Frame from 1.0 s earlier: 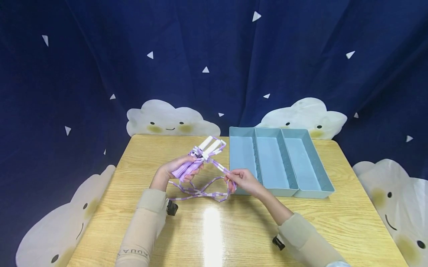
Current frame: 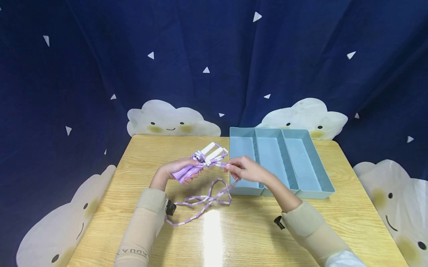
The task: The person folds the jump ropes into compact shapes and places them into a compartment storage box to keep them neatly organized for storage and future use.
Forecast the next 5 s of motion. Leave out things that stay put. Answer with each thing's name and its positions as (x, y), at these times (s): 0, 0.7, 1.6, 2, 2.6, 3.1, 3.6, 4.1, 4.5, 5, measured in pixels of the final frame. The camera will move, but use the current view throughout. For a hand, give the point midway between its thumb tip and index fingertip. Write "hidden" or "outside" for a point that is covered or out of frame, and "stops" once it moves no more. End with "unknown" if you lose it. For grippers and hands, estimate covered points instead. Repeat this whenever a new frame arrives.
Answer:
purple and white beaded jump rope: (200, 161) (201, 167) (210, 177) (211, 178) (213, 178) (210, 174) (207, 167) (204, 160) (201, 157) (200, 156)
left hand: (201, 168) (202, 176) (207, 185) (208, 188) (210, 189) (208, 184) (206, 177) (204, 170) (202, 167) (202, 166)
right hand: (228, 171) (228, 165) (224, 163) (221, 163) (218, 164) (215, 162) (215, 163) (215, 169) (213, 173) (213, 178)

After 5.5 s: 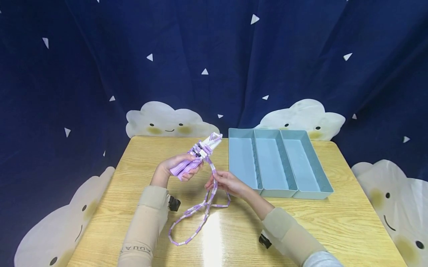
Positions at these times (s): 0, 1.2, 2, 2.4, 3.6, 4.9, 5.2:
purple and white beaded jump rope: (198, 154) (197, 154) (200, 164) (203, 168) (207, 178) (208, 175) (208, 171)
left hand: (199, 164) (197, 164) (200, 174) (202, 178) (204, 189) (205, 186) (206, 182)
right hand: (213, 178) (219, 168) (223, 169) (226, 168) (219, 166) (215, 168) (218, 169)

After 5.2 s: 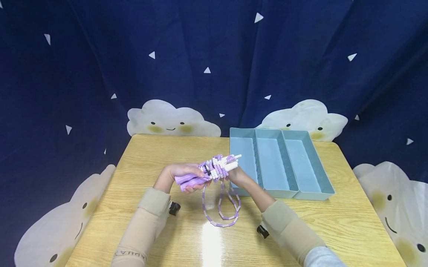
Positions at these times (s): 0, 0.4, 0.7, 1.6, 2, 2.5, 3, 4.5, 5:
purple and white beaded jump rope: (210, 171) (207, 164) (205, 161) (201, 153) (200, 152) (199, 152) (201, 157) (206, 176) (209, 181)
left hand: (207, 181) (207, 174) (206, 171) (202, 164) (201, 162) (200, 162) (201, 167) (203, 187) (205, 192)
right hand: (219, 169) (218, 170) (216, 171) (215, 179) (214, 182) (214, 184) (215, 184) (227, 173) (224, 171)

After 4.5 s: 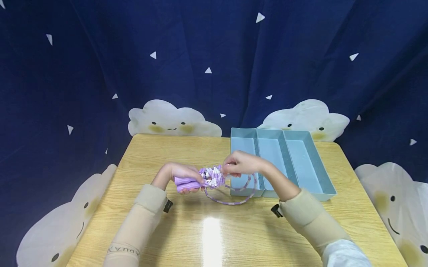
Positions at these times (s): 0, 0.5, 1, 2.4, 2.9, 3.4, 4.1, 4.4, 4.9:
purple and white beaded jump rope: (207, 177) (210, 182) (212, 186) (211, 176) (208, 169) (205, 163) (202, 159) (202, 158) (200, 156)
left hand: (204, 187) (206, 192) (207, 196) (207, 187) (206, 178) (204, 174) (202, 170) (201, 168) (200, 167)

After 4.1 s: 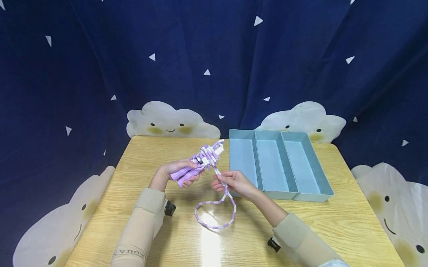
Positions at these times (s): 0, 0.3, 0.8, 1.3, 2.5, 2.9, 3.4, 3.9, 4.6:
purple and white beaded jump rope: (201, 160) (201, 159) (199, 157) (202, 160) (204, 166) (205, 169) (207, 173) (208, 177) (212, 182)
left hand: (201, 171) (200, 169) (199, 168) (202, 169) (204, 176) (205, 179) (206, 184) (207, 187) (209, 193)
right hand: (218, 178) (219, 180) (222, 178) (222, 176) stops

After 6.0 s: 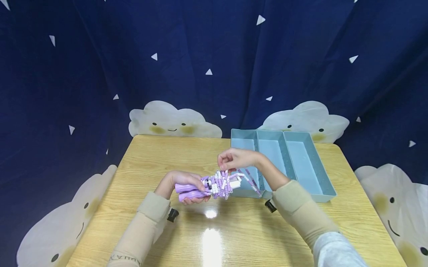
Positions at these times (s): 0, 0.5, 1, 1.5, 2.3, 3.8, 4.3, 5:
purple and white beaded jump rope: (211, 185) (210, 184) (209, 178) (208, 172) (206, 164) stops
left hand: (206, 195) (205, 194) (205, 190) (205, 184) (205, 174) stops

